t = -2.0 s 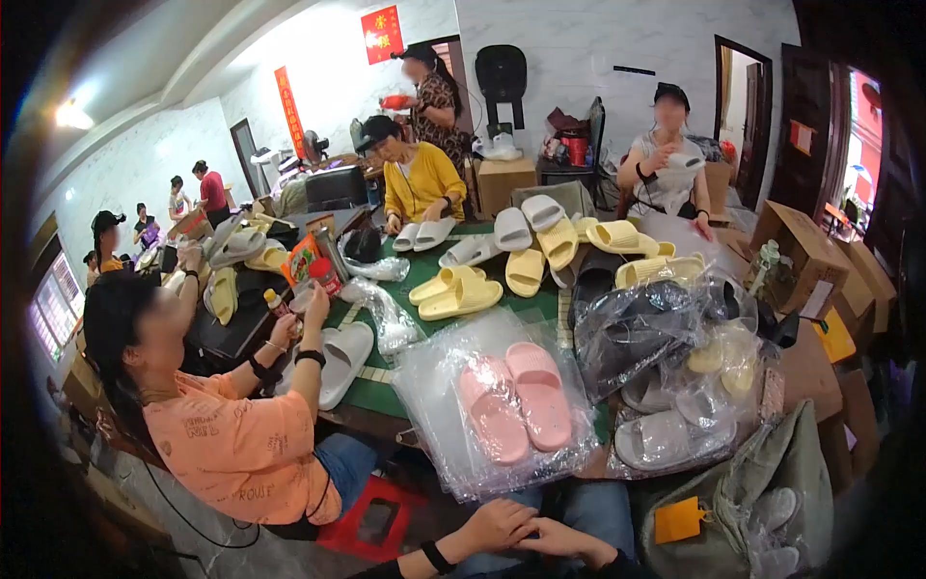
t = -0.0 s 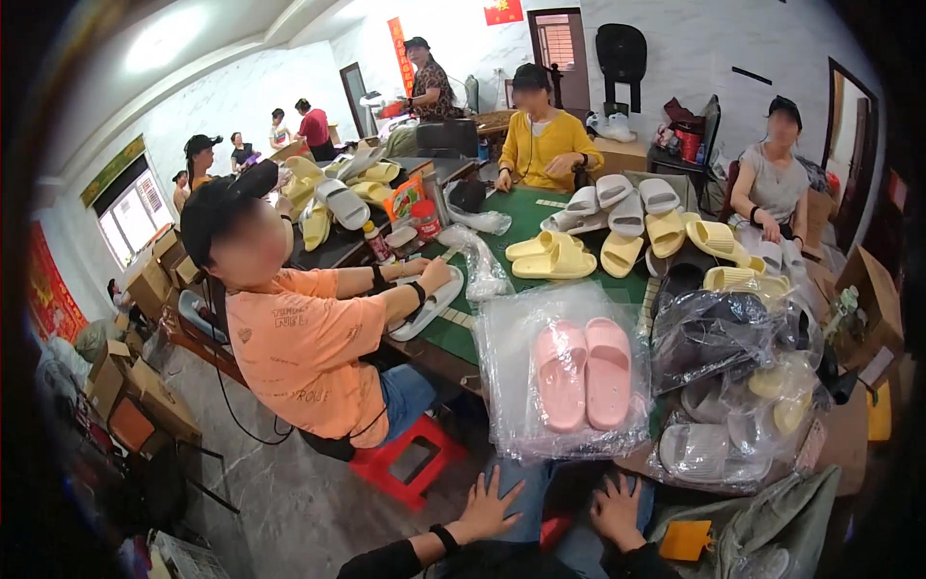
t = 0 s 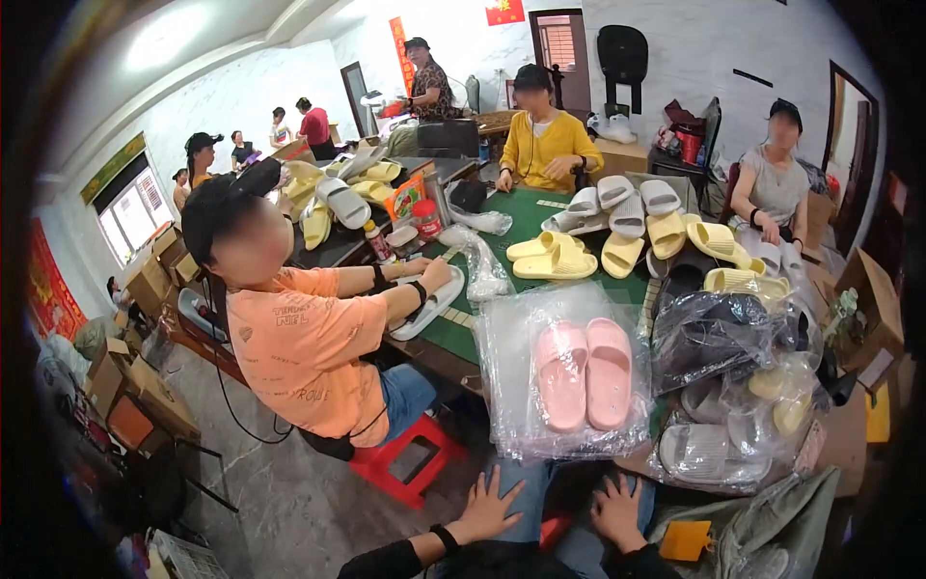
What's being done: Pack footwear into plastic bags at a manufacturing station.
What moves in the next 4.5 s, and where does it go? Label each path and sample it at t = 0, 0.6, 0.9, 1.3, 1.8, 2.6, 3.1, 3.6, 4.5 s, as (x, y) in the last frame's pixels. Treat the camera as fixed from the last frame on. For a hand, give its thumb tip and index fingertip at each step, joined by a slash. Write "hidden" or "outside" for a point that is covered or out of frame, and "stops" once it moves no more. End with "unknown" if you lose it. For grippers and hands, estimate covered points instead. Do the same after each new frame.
left hand: (523, 515)/(527, 482) (514, 513)/(516, 478) (512, 512)/(511, 476) (510, 511)/(502, 482) (510, 512)/(508, 477) (540, 536)/(566, 495) (577, 443)/(588, 412) (577, 521)/(616, 476) (500, 495)/(506, 471)

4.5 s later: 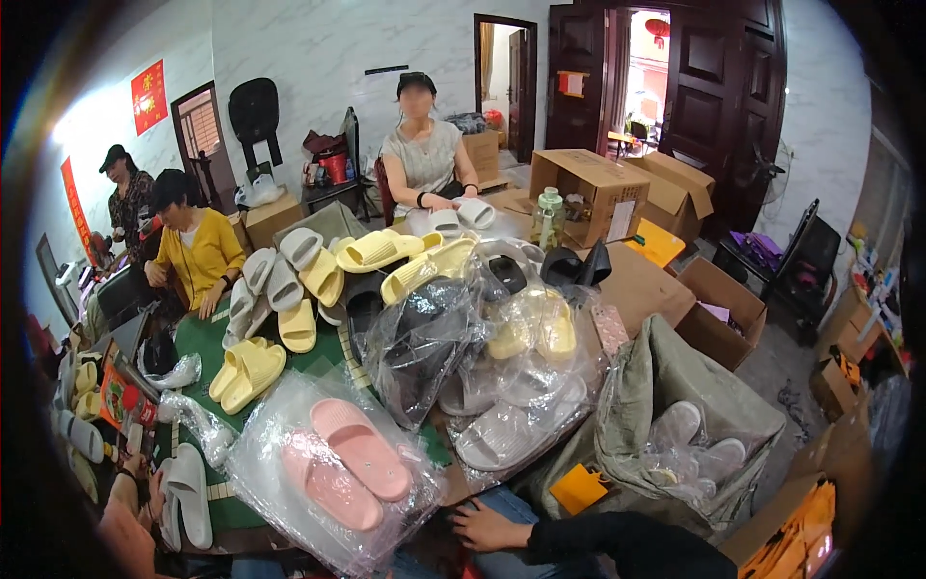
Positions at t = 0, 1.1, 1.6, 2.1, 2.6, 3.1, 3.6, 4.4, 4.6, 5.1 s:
left hand: outside/(388, 575) outside/(390, 571) outside/(397, 573) (335, 570)/(326, 566) (404, 545)/(392, 534) (413, 514)/(377, 487) (399, 523)/(375, 503) (392, 531)/(367, 508) (383, 528)/(355, 505) (351, 552)/(329, 531)
right hand: (466, 544)/(457, 530) (472, 542)/(462, 528) (471, 540)/(461, 528) (459, 558)/(447, 546) (443, 527)/(442, 518) (502, 460)/(521, 429) (464, 494)/(470, 476) (554, 533)/(517, 538) (619, 553)/outside (403, 502)/(389, 481)

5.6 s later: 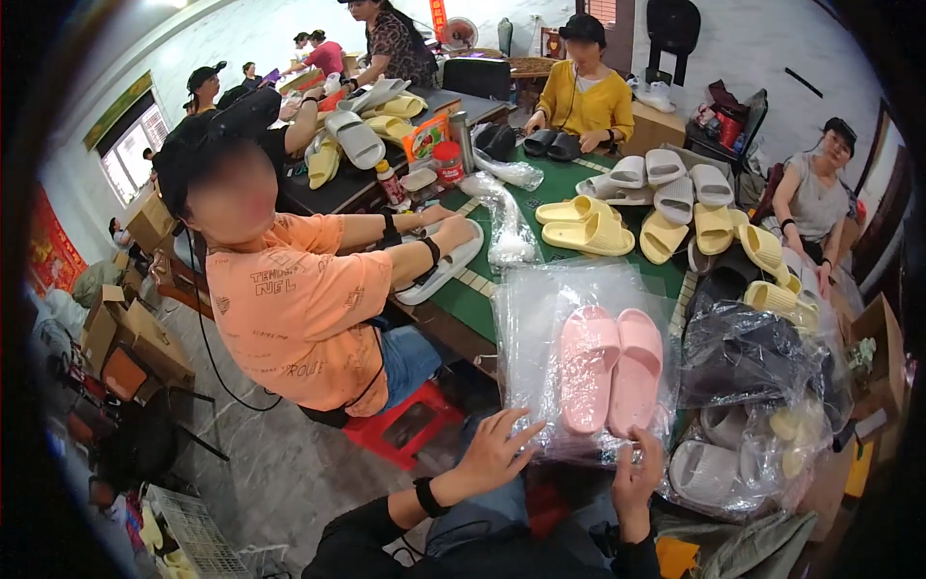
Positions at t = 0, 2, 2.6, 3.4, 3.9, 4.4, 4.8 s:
left hand: (532, 450)/(541, 422) (499, 479)/(465, 447) (500, 477)/(466, 444) (497, 477)/(462, 445) (497, 478)/(462, 445) (497, 476)/(462, 444) (528, 502)/(549, 466)
right hand: (619, 450)/(628, 431) (615, 426)/(638, 402) unknown

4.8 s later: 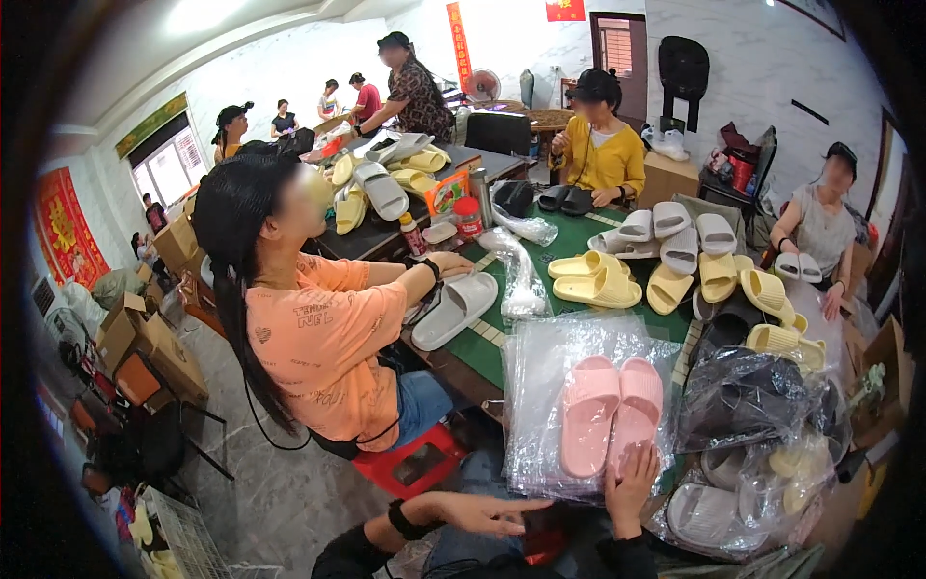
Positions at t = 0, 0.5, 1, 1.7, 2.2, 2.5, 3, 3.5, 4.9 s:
left hand: (519, 534)/(543, 504) outside/(607, 559) (509, 522)/(521, 493) (527, 575)/(554, 561) (503, 513)/(502, 488) (506, 512)/(506, 489) (500, 512)/(496, 490) (491, 510)/(487, 479) (492, 511)/(487, 483)

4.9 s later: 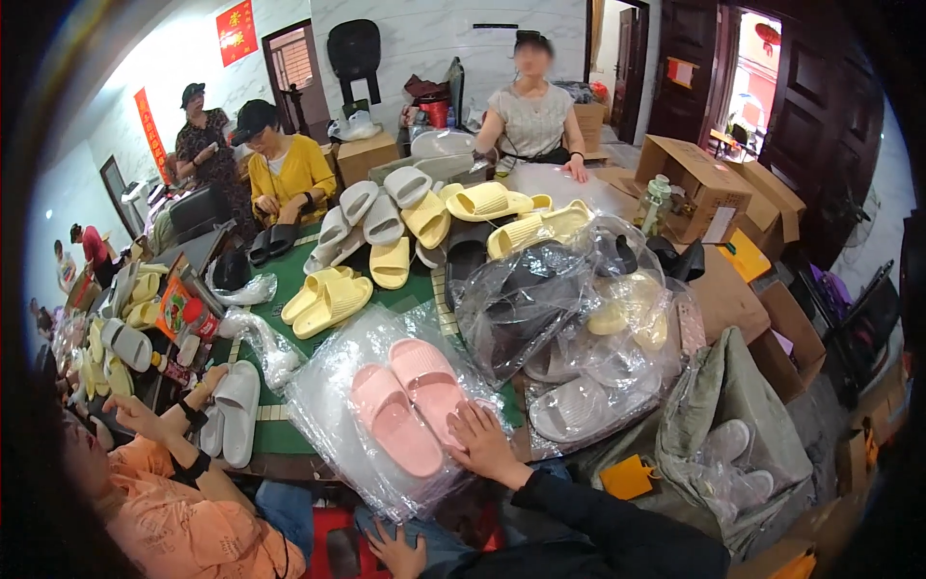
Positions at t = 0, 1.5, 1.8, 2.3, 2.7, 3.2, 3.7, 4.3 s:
left hand: (424, 539)/(398, 523) (429, 536)/(410, 523) (429, 536)/(409, 523) (373, 483)/(371, 487) (356, 436)/(351, 442) (350, 436)/(334, 425) (359, 446)/(345, 436) (356, 449)/(342, 440)
right hand: (450, 447)/(453, 416) (458, 445)/(460, 413) (457, 444)/(460, 412) (447, 379)/(444, 355) (406, 299)/(407, 281) (396, 196)/(403, 192) (390, 167)/(395, 164) (409, 204)/(407, 198)

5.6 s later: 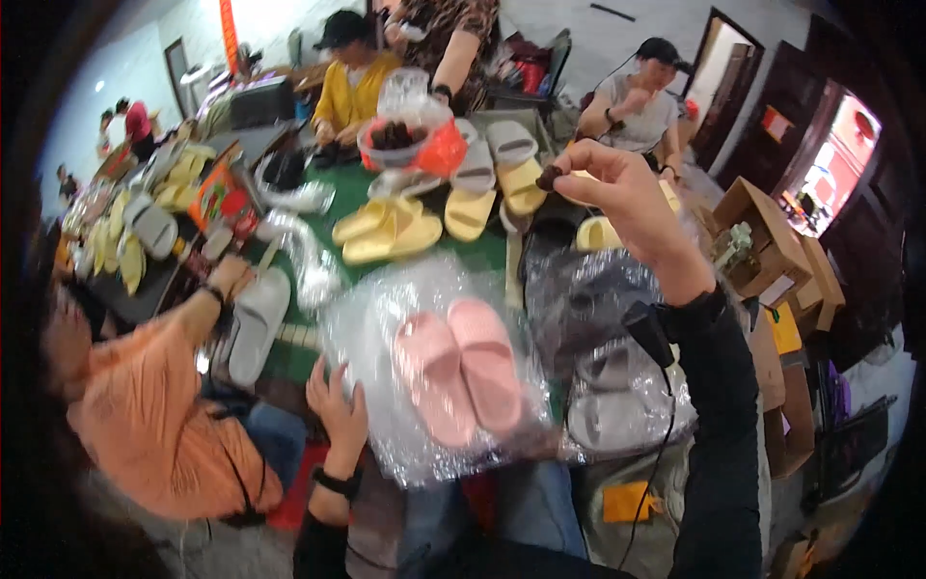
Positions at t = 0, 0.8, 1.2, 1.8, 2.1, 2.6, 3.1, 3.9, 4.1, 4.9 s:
dark red berry: (550, 178) outside hidden hidden hidden hidden hidden hidden hidden hidden
left hand: (359, 388)/(345, 366) (440, 472)/(427, 441) (461, 482)/(456, 451) (448, 488)/(442, 448) (502, 495)/(506, 451) (486, 502)/(490, 486) (410, 475)/(439, 468) (436, 478)/(426, 446) (473, 480)/(470, 450) (454, 513)/(453, 494)
right hand: (560, 190)/(556, 178) outside unknown

